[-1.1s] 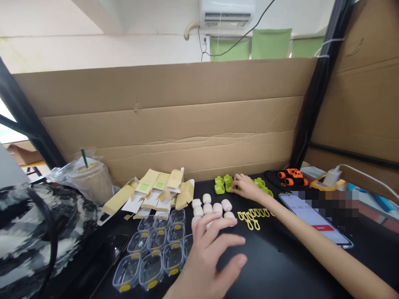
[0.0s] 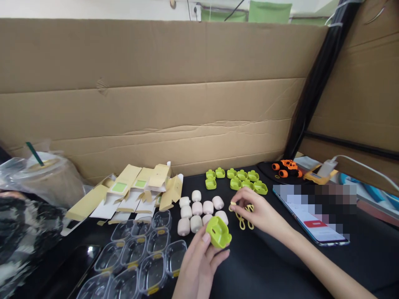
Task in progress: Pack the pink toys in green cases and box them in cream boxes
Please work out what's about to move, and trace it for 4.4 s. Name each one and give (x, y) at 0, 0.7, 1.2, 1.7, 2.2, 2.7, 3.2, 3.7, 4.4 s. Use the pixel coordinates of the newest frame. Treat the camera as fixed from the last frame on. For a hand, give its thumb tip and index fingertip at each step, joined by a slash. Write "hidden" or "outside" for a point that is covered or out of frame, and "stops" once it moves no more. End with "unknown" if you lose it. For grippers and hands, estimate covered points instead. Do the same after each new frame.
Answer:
green case: (219, 233) (219, 230) (218, 231) (223, 234) (223, 248) (232, 244) (235, 256) (234, 232) (234, 275)
yellow loop strap: (235, 207) (227, 230) hidden hidden hidden (218, 242) hidden hidden (233, 253)
left hand: (208, 231)/(213, 222) (216, 235)/(218, 223) (217, 236)/(218, 226) (219, 238)/(218, 232) (219, 248)/(216, 252) (222, 251)/(227, 241) (220, 255)/(224, 265) (220, 246)/(210, 215) (219, 247)/(233, 235)
right hand: (232, 207)/(232, 207) (229, 231)/(230, 235) (228, 230)/(225, 235) (229, 231)/(227, 239) (226, 279)/(215, 224) (235, 262)/(222, 227) (234, 268)/(229, 243) (236, 242)/(228, 217) (191, 190)/(193, 185)

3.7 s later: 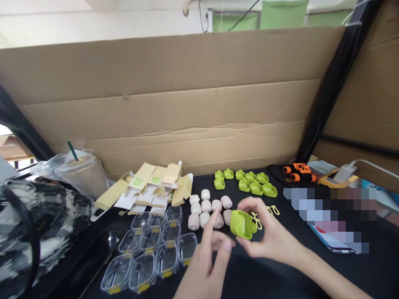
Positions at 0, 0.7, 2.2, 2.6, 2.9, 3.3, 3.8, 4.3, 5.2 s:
green case: (242, 224) (241, 250) (231, 255) (233, 260) (226, 256) (235, 263) (243, 270) (244, 274) (236, 258)
pale rounded toy: (206, 195) (204, 195) (231, 247) (234, 255) (235, 252) (236, 254) (237, 262) (239, 266) (235, 255)
left hand: (228, 238)/(219, 211) (227, 239)/(240, 231) (224, 238)/(232, 247) (227, 247)/(236, 253) (226, 245)/(233, 257) (228, 246)/(236, 263) (227, 251)/(247, 263) (233, 259)/(237, 261) (223, 247)/(241, 252)
right hand: (244, 237)/(237, 213) (201, 188)/(202, 183) (231, 258)/(218, 237) (232, 262)/(218, 249) (233, 261)/(223, 247) (231, 258)/(225, 249) (234, 262)/(228, 261) (239, 267)/(229, 268) (238, 277)/(231, 245)

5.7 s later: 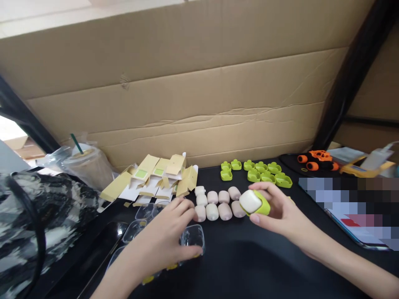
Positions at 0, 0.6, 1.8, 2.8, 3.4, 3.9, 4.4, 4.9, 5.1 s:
green case: (259, 204) (246, 206) (235, 237) (235, 239) (243, 235) stops
yellow loop strap: hidden (260, 204) (238, 232) (237, 233) (242, 227) (243, 228) hidden hidden hidden
pale rounded toy: (250, 201) (238, 210) hidden hidden hidden hidden hidden hidden hidden
clear plastic container with yellow sticker: (193, 240) (240, 264) (231, 246) (233, 251) (240, 246) stops
cream box with green label: (176, 165) (176, 165) (176, 165) (176, 165) (172, 164) (200, 157) (227, 192) (233, 201) (236, 207)
left hand: (197, 250)/(200, 231) (236, 288)/(241, 253) (239, 257)/(226, 217) (237, 268)/(223, 219) (182, 159)/(178, 154) (191, 165)/(187, 155) (218, 222)/(210, 180) (228, 233)/(222, 194) (228, 237)/(227, 201)
right hand: (248, 213)/(247, 192) (244, 216)/(242, 192) (240, 252)/(230, 228) (243, 257)/(231, 238) (249, 245)/(232, 227) (245, 218)/(238, 201) (247, 252)/(235, 224) (255, 241)/(253, 211) (253, 235)/(253, 215)

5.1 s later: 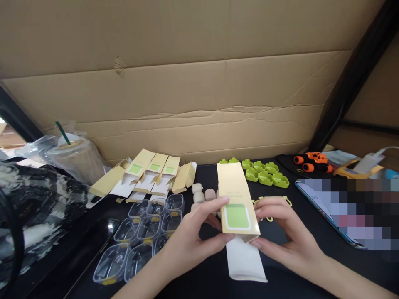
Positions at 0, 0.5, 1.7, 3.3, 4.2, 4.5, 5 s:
green case: (245, 239) (245, 239) (245, 239) hidden (251, 224) (249, 226) (245, 228)
yellow loop strap: hidden hidden hidden hidden (258, 217) (254, 222) (249, 226)
clear plastic container with yellow sticker: (242, 246) (242, 246) (242, 246) hidden (241, 234) (242, 236) (238, 237)
cream box with green label: (238, 207) (236, 202) (231, 198) (233, 235) (244, 246) stops
left hand: (229, 238)/(229, 201) (230, 232)/(228, 201) (227, 216)/(225, 197) (235, 266)/(218, 200) (242, 261)/(229, 223) (240, 260)/(230, 224) (240, 257)/(231, 224)
right hand: (253, 237)/(256, 216) (258, 231)/(249, 223) (256, 229)/(246, 226) (243, 251)/(236, 225) (250, 243)/(240, 207) (251, 244)/(238, 212) (245, 245)/(233, 216)

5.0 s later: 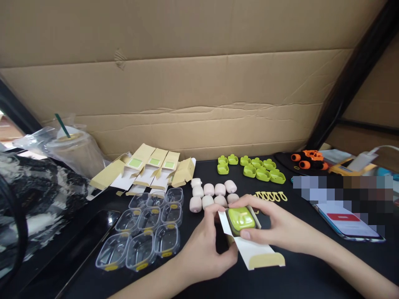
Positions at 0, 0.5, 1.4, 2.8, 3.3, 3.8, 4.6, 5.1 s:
green case: (241, 219) (243, 221) (241, 229) hidden hidden hidden hidden hidden
yellow loop strap: (245, 218) (245, 221) (244, 230) hidden hidden hidden hidden hidden
cream box with green label: (241, 238) (242, 239) (243, 233) (245, 229) (245, 230) (244, 230) (217, 163) (201, 160)
left hand: (236, 246)/(228, 215) (236, 246)/(229, 216) (238, 252)/(229, 215) (239, 249)/(231, 210) (239, 249)/(232, 212) (239, 249)/(236, 216) (235, 266)/(236, 262) (246, 281)/(237, 270)
right hand: (241, 234)/(231, 209) (243, 237)/(235, 214) (245, 227)/(234, 208) (242, 203)/(245, 215) (240, 207)/(242, 215) (237, 208)/(240, 215) (214, 169)/(212, 152) (198, 157)/(197, 152)

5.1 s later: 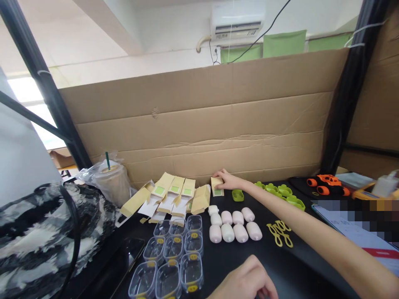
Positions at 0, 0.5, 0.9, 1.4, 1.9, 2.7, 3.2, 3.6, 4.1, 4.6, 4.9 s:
green case: (238, 195) (238, 195) (238, 195) (251, 240) (260, 242) (255, 235) (254, 238) (255, 238) (255, 238) (255, 235) (258, 240)
yellow loop strap: (278, 239) (278, 239) (278, 239) (278, 237) (279, 234) (266, 226) (259, 240) hidden hidden hidden hidden
left hand: outside outside/(263, 291) outside/(265, 293) (243, 239)/(248, 231) (255, 242)/(264, 243) (253, 241)/(251, 234) (257, 249)/(252, 237) (259, 250)/(254, 235) (261, 251)/(255, 236) (249, 237)/(250, 234) (257, 245)/(252, 250)
right hand: (214, 183)/(212, 178) (223, 182)/(221, 177) (234, 195)/(231, 189) (259, 255)/(258, 256) (282, 240)/(282, 238) (260, 227)/(262, 228) (254, 240)/(254, 247) (256, 240)/(255, 251) (257, 241)/(254, 249) (256, 240)/(253, 244) (254, 241)/(252, 246)

